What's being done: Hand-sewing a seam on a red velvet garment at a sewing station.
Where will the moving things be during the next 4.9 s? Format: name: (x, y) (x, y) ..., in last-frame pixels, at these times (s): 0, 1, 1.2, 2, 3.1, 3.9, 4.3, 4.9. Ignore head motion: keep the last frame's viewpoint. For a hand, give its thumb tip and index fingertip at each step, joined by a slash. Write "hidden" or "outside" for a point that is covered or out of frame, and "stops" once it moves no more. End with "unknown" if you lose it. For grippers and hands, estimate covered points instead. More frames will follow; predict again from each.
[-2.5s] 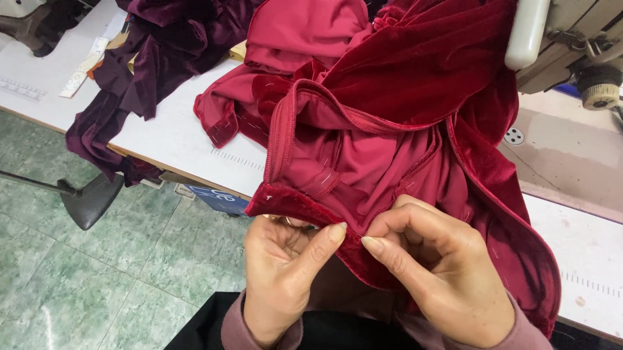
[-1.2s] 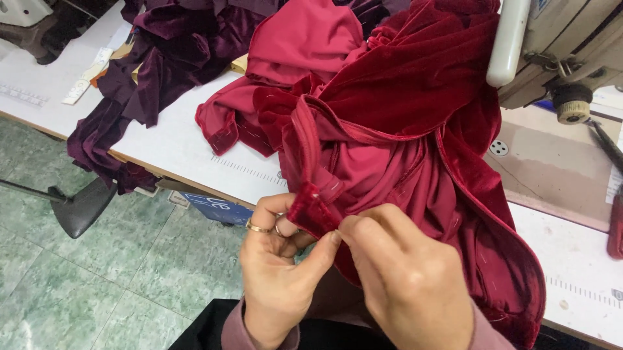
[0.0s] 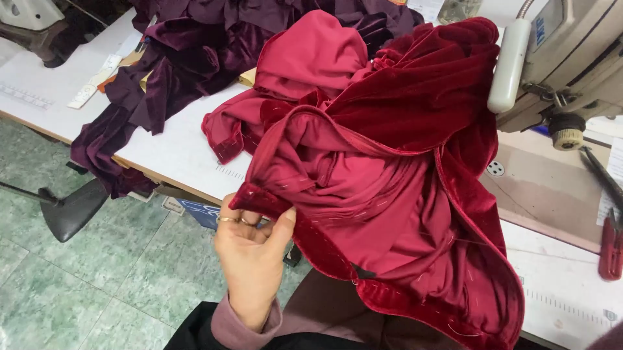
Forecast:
sewing needle with thread: hidden (373, 181) (346, 184) hidden (365, 219) (367, 226) (368, 230) (344, 237)
left hand: (292, 212)/(264, 198) (322, 231)/(309, 223) (325, 235)/(315, 221) (328, 238)/(319, 226) (324, 224)/(312, 241) (329, 232)/(328, 223) (324, 228)/(321, 219) (324, 233)/(314, 228)
right hand: (616, 228)/(609, 245) (364, 219)/(340, 203) (334, 229)/(330, 222) (335, 232)/(345, 232) (394, 225)/(368, 217) (385, 235)/(365, 216) (375, 239)/(372, 242) (355, 253)/(350, 252)

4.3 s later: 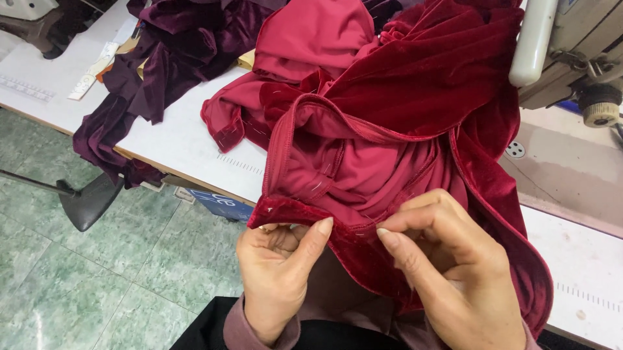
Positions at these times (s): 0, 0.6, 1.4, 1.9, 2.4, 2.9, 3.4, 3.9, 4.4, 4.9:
sewing needle with thread: (376, 226) (350, 233) (351, 233) (351, 234) (351, 234) (350, 234) (352, 238) (352, 240) (352, 238) (361, 241)
left hand: (329, 223)/(325, 214) (328, 228)/(317, 223) (329, 228)/(320, 222) (329, 228)/(321, 224) (330, 229)/(324, 226) (330, 227)/(325, 223) (332, 231)/(316, 225) (334, 231)/(330, 225) (339, 232)/(341, 223) (342, 233)/(338, 227)
right hand: (383, 236)/(380, 238) (361, 250)/(356, 249) (362, 249)/(355, 249) (362, 249)/(355, 250) (362, 249)/(355, 250) (363, 247)/(361, 253) (362, 251)/(363, 256) (362, 250)/(362, 253) (362, 244)/(363, 250) (371, 248)/(374, 255)

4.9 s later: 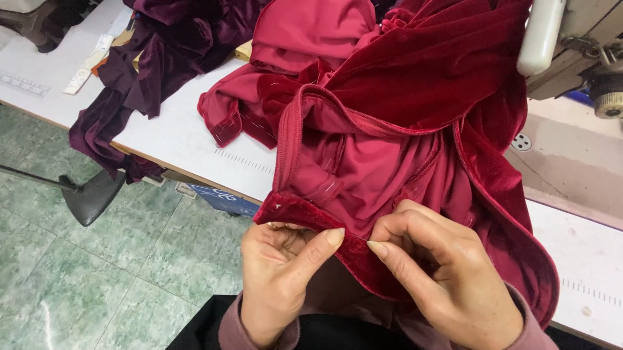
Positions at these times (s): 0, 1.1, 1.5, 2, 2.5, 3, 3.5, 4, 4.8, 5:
sewing needle with thread: (361, 239) (361, 242) (358, 240) (336, 238) (403, 220) (379, 223) (358, 226) (341, 229) stops
left hand: (342, 231)/(338, 225) (335, 232)/(324, 220) (334, 235)/(323, 217) (336, 238)/(316, 214) (321, 221)/(297, 209) (307, 215)/(285, 203) (317, 221)/(289, 215) (320, 227)/(301, 217) (321, 227)/(307, 217) (323, 229)/(309, 219)
right hand: (372, 246)/(375, 254) (378, 251)/(389, 241) (377, 243)/(380, 254) (351, 244)/(344, 235) (459, 209)/(459, 209) (546, 203)/(544, 197) (412, 226)/(412, 230) (354, 241)/(352, 243) (355, 246)/(351, 250) (354, 245)/(350, 249)

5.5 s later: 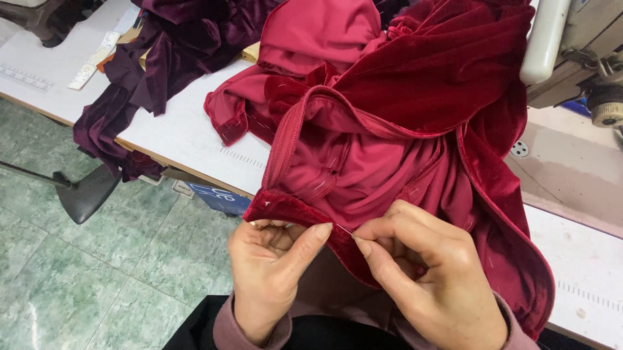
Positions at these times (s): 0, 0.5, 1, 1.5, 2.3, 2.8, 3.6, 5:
left hand: (328, 227)/(316, 217) (325, 228)/(303, 220) (326, 227)/(303, 222) (328, 223)/(320, 205) (328, 226)/(317, 197) (329, 225)/(316, 192) (330, 226)/(317, 208) (333, 227)/(323, 223)

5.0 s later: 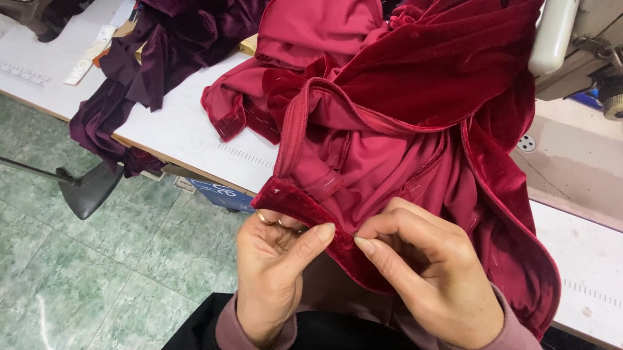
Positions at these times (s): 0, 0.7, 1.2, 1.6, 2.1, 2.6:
left hand: (332, 226)/(322, 221) (332, 232)/(308, 217) (340, 235)/(319, 214) (330, 219)/(306, 201) (313, 213)/(290, 196) (315, 214)/(292, 216)
right hand: (359, 243)/(360, 249) (373, 244)/(375, 248) (357, 241)/(351, 235) (400, 227)/(396, 227) (615, 261)/(588, 264) (473, 211)/(476, 211)

